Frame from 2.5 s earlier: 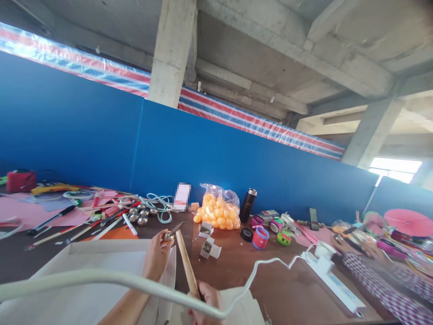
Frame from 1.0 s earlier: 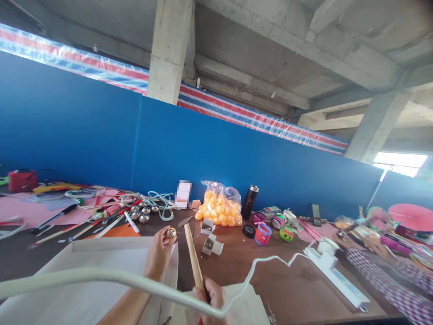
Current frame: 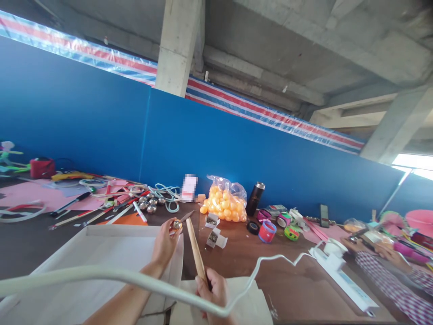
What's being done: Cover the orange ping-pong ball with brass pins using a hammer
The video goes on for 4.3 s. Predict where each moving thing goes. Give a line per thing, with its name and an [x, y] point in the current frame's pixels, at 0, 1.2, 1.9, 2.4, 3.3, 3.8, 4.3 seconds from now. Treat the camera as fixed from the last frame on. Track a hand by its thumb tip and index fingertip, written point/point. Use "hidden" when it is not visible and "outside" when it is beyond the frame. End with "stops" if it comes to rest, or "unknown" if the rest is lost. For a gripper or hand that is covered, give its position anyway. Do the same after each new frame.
wooden-handled hammer: [197, 255] [198, 255] [200, 254] [198, 235] [189, 241] [190, 255] [190, 255]
right hand: [196, 277]/[197, 285] [197, 276]/[196, 282] [198, 271]/[199, 280] [198, 249]/[197, 255] [196, 249]/[193, 252] [211, 249]/[208, 254] [205, 243]/[203, 245]

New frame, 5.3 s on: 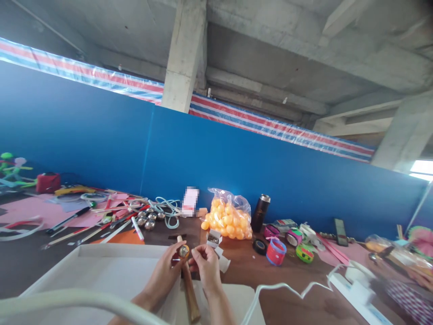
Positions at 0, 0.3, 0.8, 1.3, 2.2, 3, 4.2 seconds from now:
ping-pong ball studded with brass pins: [184, 251] [186, 252] [186, 256] [187, 257] [187, 258] [187, 258] [187, 262]
left hand: [183, 257]/[186, 243] [185, 259]/[188, 244] [185, 266]/[192, 248] [187, 264]/[192, 249] [187, 264]/[192, 249] [186, 266]/[192, 250] [186, 269]/[194, 254]
right hand: [195, 248]/[196, 251] [195, 247]/[194, 252] [195, 252]/[192, 255] [193, 255]/[194, 258] stops

